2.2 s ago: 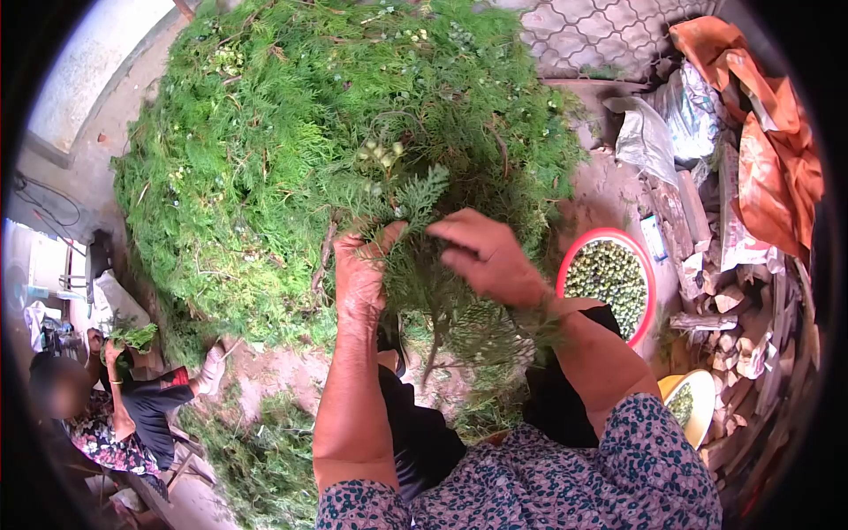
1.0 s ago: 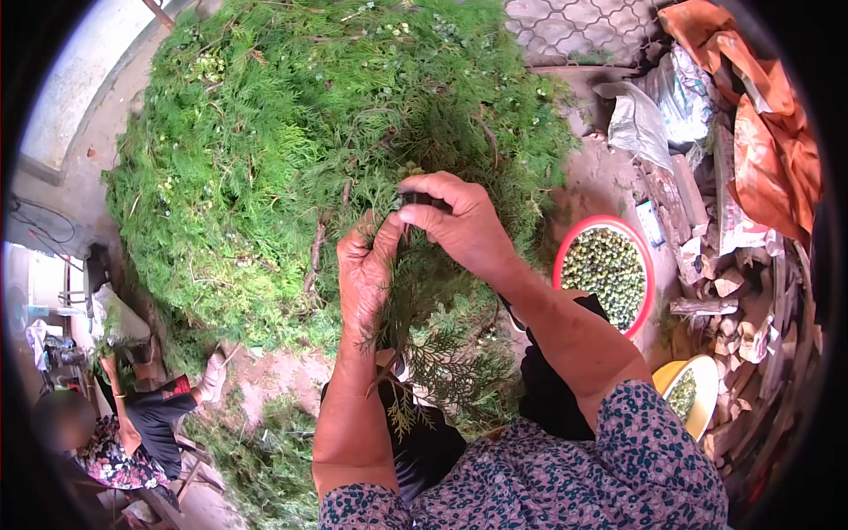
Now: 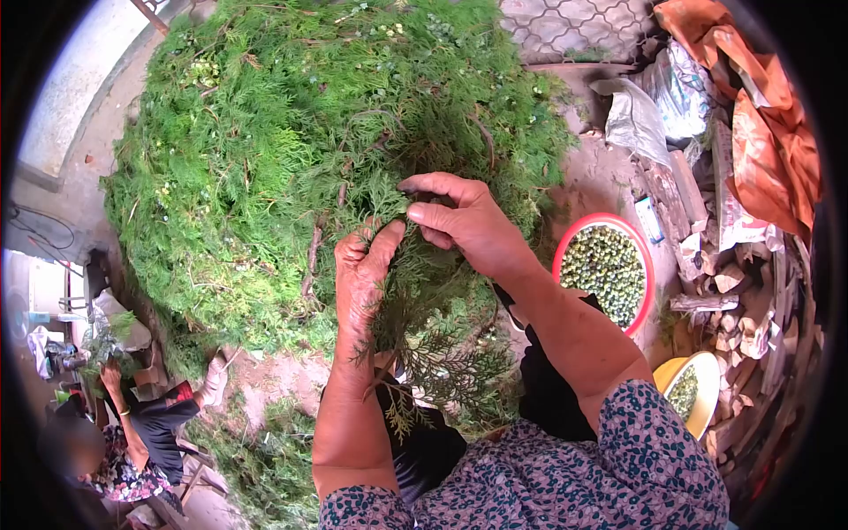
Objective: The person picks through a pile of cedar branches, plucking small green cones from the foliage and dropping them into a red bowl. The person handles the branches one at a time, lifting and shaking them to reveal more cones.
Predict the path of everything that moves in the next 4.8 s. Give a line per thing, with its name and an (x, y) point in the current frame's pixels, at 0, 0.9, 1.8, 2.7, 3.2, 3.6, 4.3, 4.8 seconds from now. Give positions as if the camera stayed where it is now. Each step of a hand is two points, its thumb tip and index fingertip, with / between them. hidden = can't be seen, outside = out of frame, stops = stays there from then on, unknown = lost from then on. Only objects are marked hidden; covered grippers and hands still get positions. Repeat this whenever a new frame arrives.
cedar branch with green cones: (413, 291) (394, 292) (402, 295) (411, 298) (414, 295) (417, 295) (424, 301) (419, 305)
left hand: (396, 225)/(402, 223) (318, 227)/(336, 223) (364, 233)/(365, 223) (397, 233)/(379, 226) (397, 231)/(373, 230) (397, 229)/(390, 225) (418, 236)/(394, 231) (413, 243)/(410, 236)
right hand: (416, 206)/(406, 193) (421, 212)/(415, 218) (408, 196)/(406, 185) (462, 154)/(453, 157) (427, 194)/(427, 201) (469, 144)/(462, 152) (425, 190)/(427, 193) (450, 168)/(440, 162)

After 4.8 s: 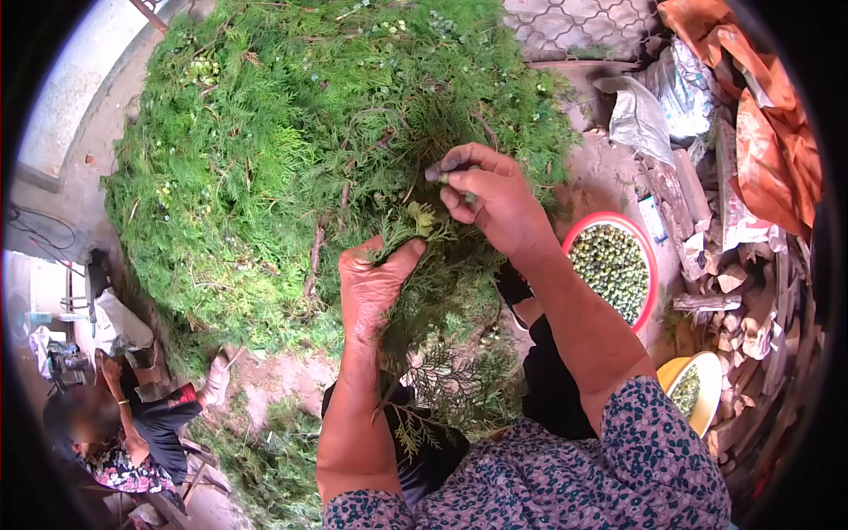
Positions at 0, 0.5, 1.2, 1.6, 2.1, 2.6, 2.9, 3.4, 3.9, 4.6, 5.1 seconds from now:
cedar branch with green cones: (424, 307) (426, 305) (426, 308) (420, 305) (424, 302) (420, 305) (421, 310) (420, 303) (419, 293) (464, 308) (493, 360)
left hand: (418, 245)/(415, 237) (422, 245)/(420, 237) (424, 249)/(424, 244) (407, 238)/(405, 228) (415, 237)/(411, 229) (411, 238)/(408, 227) (412, 251)/(383, 234) (406, 237)/(402, 224) (365, 229)/(368, 229) (367, 258)/(373, 246) (413, 280)/(432, 281)
right hand: (456, 168)/(446, 162) (442, 176)/(427, 186) (425, 207)/(424, 204) (449, 173)/(442, 173) (419, 211)/(421, 212) (425, 201)/(418, 222) (432, 187)/(421, 216) (419, 216)/(416, 219) (521, 183)/(513, 178) (657, 257)/(657, 245) (685, 261)/(684, 251)

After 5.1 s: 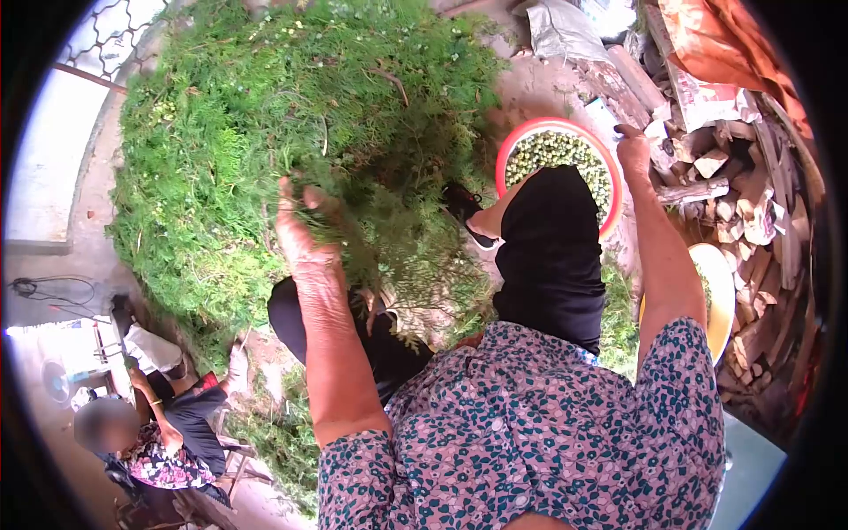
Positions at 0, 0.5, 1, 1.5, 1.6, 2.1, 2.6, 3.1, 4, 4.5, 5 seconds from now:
cedar branch with green cones: (371, 238) (397, 259) (392, 261) (409, 260) (404, 257) (398, 268) (394, 207) (362, 141) (315, 211) (329, 222) (332, 222)
left hand: (279, 183)/(295, 182) (328, 224)/(348, 227) (345, 239)/(361, 229) (341, 236)/(364, 208) (332, 237)/(359, 211) (329, 242)/(354, 242) (277, 294)/(290, 278) (296, 300)/(284, 292) (321, 223)/(318, 218) (354, 241)/(342, 234) (355, 243)/(351, 249)
right hand: (616, 132)/(614, 124) (391, 211)/(379, 206) (394, 221)/(379, 222) (485, 175)/(467, 180) (537, 162)/(517, 159) (419, 253)/(414, 274) (412, 196)/(408, 191) (410, 199)/(410, 181) (380, 272)/(376, 253) (368, 218)/(363, 202) (401, 179)/(396, 169)

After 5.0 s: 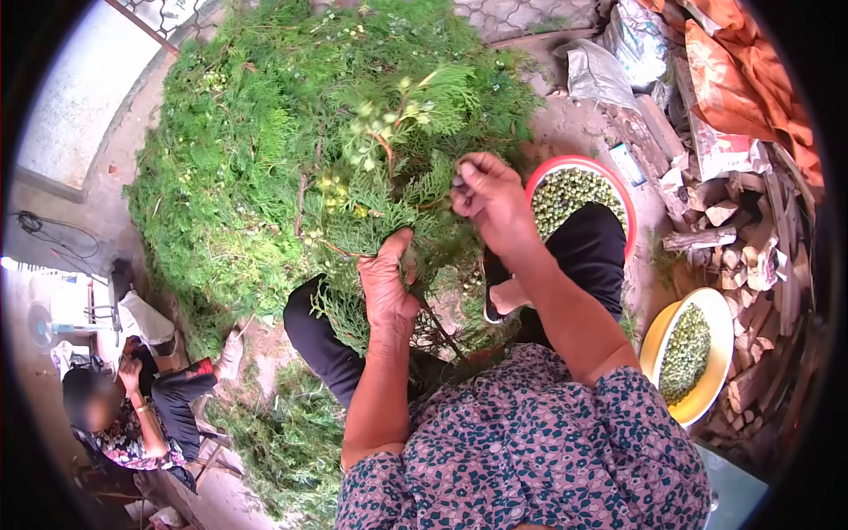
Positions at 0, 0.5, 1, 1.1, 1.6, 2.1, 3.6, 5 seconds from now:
cedar branch with green cones: (384, 205) (391, 207) (409, 212) (407, 215) (400, 218) (389, 219) (349, 239) (368, 231)
left hand: (404, 229)/(398, 234) (414, 230)/(401, 230) (422, 256)/(420, 235) (427, 259)/(421, 241) (441, 262)/(429, 235) (385, 250)/(390, 240) (322, 244)/(347, 228) (399, 252)/(389, 236)
right hand: (457, 176)/(454, 167) (424, 227)/(421, 206) (586, 160)/(582, 144) (600, 165)/(601, 150) (447, 241)/(452, 240) (469, 220)/(462, 217) (435, 321)/(414, 314) (435, 225)/(431, 201)

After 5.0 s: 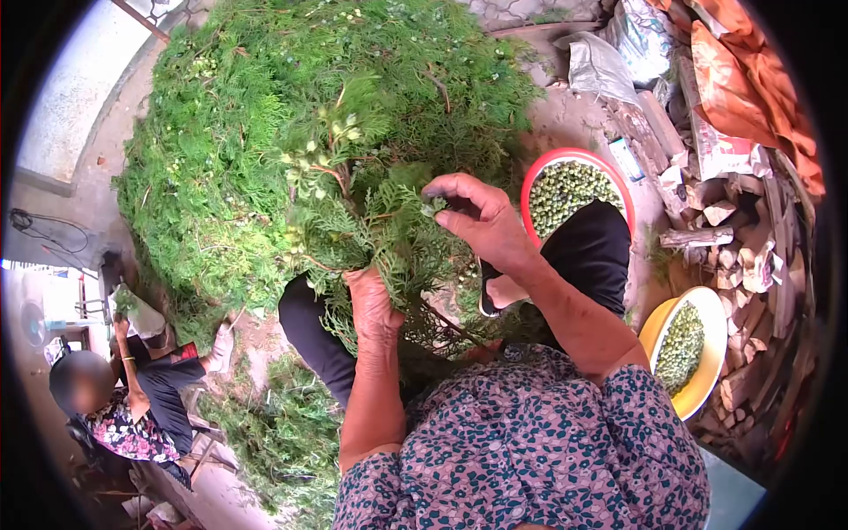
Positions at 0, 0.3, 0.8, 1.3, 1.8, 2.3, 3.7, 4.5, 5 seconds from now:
cedar branch with green cones: (364, 225) (365, 229) (360, 240) (364, 239) (367, 241) (369, 251) (364, 255) (360, 254) (370, 243)
left hand: (397, 248)/(387, 230) (382, 249)/(380, 232) (351, 266)/(373, 248) (343, 270)/(375, 250) (392, 262)/(380, 249) (385, 265)/(378, 252) (363, 269)/(374, 259) (352, 286)/(365, 271) (402, 286)/(402, 267)
right hand: (437, 220)/(433, 194) (436, 229)/(434, 207) (482, 175)/(472, 171) (446, 219)/(446, 234) (473, 201)/(469, 200) (451, 231)/(441, 225) (464, 225)/(456, 220) (467, 228)/(462, 222) (423, 266)/(414, 255)

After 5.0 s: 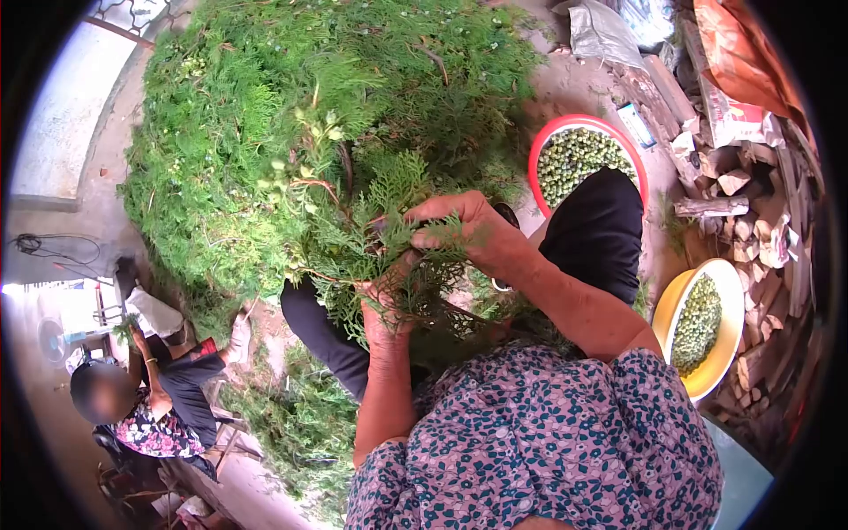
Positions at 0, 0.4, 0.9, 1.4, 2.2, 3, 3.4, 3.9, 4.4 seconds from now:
cedar branch with green cones: (364, 225) (359, 227) (361, 226) (363, 225) (381, 221) (367, 230) (370, 232) (369, 232) (358, 228)
left hand: (403, 267)/(402, 247) (410, 257)/(400, 235) (367, 243)/(397, 252) (367, 232)/(394, 231) (394, 225)/(416, 232) (372, 236)/(393, 228) (367, 241)/(371, 217) (372, 228)/(393, 237) (365, 230)/(372, 213)
right hand: (418, 246)/(409, 235) (417, 273)/(404, 255) (451, 213)/(435, 201) (428, 233)/(425, 220) (456, 242)/(454, 235) (446, 241)/(443, 235) (449, 225)/(438, 218) (425, 248)/(413, 230) (489, 198)/(484, 191)

